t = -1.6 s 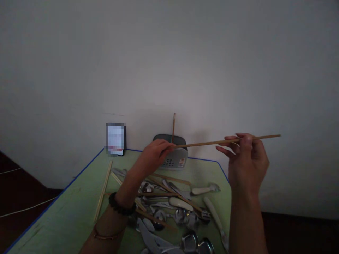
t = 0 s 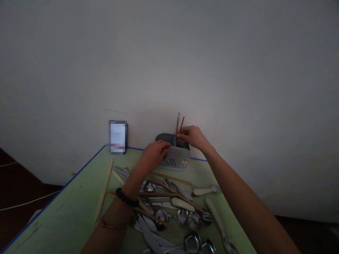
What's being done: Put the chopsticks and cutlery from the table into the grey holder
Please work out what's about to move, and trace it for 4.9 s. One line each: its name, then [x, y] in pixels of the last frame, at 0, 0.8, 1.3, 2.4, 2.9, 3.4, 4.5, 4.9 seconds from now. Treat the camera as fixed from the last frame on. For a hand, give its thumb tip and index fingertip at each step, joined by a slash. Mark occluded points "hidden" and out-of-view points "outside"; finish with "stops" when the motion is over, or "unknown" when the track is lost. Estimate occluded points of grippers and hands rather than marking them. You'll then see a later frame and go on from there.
light wooden chopstick: [172, 179] [172, 179] [169, 178] [177, 171] [179, 172] [184, 172] [200, 177] [202, 177]
left hand: [167, 149]/[171, 146] [163, 161]/[166, 158] [153, 186]/[156, 178] [155, 167]/[151, 174] [162, 171]/[164, 169] [163, 169]/[164, 168] [166, 168]/[168, 165] [166, 169]/[164, 169]
right hand: [176, 136]/[176, 137] [187, 142]/[184, 141] [180, 183]/[177, 182] [204, 173]/[202, 175] [195, 177]/[194, 181] [197, 178]/[195, 181] [188, 175]/[187, 179] [188, 176]/[187, 180]

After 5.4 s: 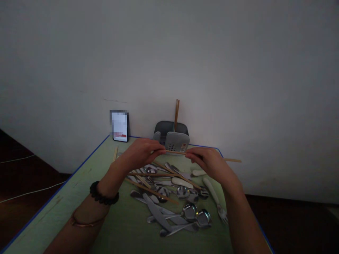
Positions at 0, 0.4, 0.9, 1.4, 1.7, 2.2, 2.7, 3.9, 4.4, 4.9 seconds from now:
light wooden chopstick: [201, 156] [202, 156] [202, 156] [206, 158] [208, 158] stops

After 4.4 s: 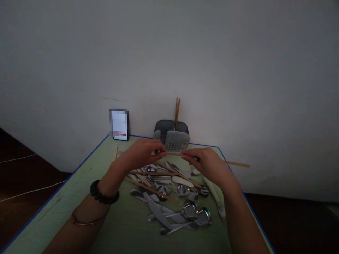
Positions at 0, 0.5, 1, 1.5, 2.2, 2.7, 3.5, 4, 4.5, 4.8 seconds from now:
light wooden chopstick: [207, 159] [207, 159] [206, 159] [206, 160] [206, 159] [205, 158] [203, 160] [199, 147] [191, 142] [191, 138]
left hand: [165, 154]/[165, 154] [165, 154]/[165, 155] [163, 154]/[164, 155] [163, 155]/[166, 155] [163, 155]/[163, 156] [164, 155]/[162, 156] [162, 153]/[160, 153] [158, 149]/[162, 148] [169, 157]/[169, 157] [166, 154]/[161, 163]
right hand: [183, 156]/[180, 157] [182, 157]/[179, 158] [183, 156]/[179, 157] [183, 157]/[180, 158] [182, 157]/[180, 157] [181, 157]/[178, 156] [181, 156]/[178, 157] [191, 145]/[185, 143] [193, 135]/[189, 134] [191, 136]/[188, 134]

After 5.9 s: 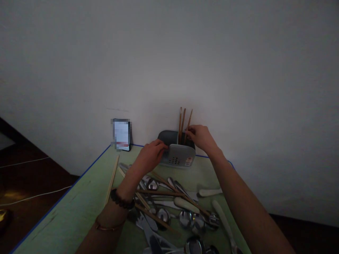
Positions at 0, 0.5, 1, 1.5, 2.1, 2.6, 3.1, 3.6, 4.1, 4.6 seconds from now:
brown wooden chopstick: [152, 193] [152, 193] [152, 193] [152, 193] [164, 184] [176, 174] [187, 178] [203, 186] stops
left hand: [163, 148]/[168, 148] [162, 148]/[168, 147] [161, 165]/[165, 160] [147, 194]/[152, 188] [157, 183]/[156, 185] [155, 170]/[158, 171] [159, 175]/[160, 174] [163, 180]/[162, 181] [162, 181]/[164, 180] [160, 180]/[161, 181]
right hand: [186, 131]/[185, 134] [185, 130]/[185, 132] [185, 164]/[182, 161] [175, 196]/[172, 191] [188, 188]/[186, 190] [193, 184]/[193, 187] [189, 182]/[187, 186] [184, 183]/[181, 184] stops

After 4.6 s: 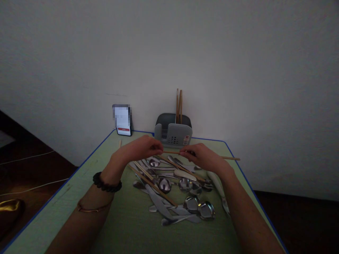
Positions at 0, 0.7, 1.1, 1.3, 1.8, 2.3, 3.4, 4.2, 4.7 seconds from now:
brown wooden chopstick: [200, 155] [200, 154] [201, 150] [202, 150] [202, 147] [202, 139] [182, 135] [180, 140] [184, 136]
left hand: [162, 152]/[162, 154] [162, 153]/[161, 156] [162, 152]/[162, 154] [164, 151]/[162, 152] [161, 147]/[160, 150] [162, 148]/[162, 149] [161, 150]/[158, 153] [161, 156]/[155, 162] [162, 153]/[161, 160]
right hand: [181, 153]/[179, 157] [181, 153]/[179, 156] [182, 153]/[180, 153] [182, 150]/[179, 151] [185, 147]/[181, 146] [191, 137]/[184, 133] [196, 127]/[196, 126] [198, 126]/[197, 128] [194, 128]/[191, 129]

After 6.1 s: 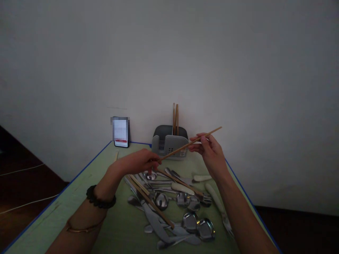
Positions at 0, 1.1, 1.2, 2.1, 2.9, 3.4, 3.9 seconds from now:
brown wooden chopstick: [190, 143] [192, 142] [198, 138] [185, 114] [175, 122] stops
left hand: [157, 165]/[160, 169] [163, 163]/[162, 165] [165, 159]/[162, 163] [168, 143]/[171, 132] stops
right hand: [201, 134]/[198, 136] [198, 136]/[196, 138] [203, 132]/[200, 134] [183, 113]/[183, 116] [173, 126]/[175, 128] [173, 126]/[175, 128] [177, 128]/[179, 131]

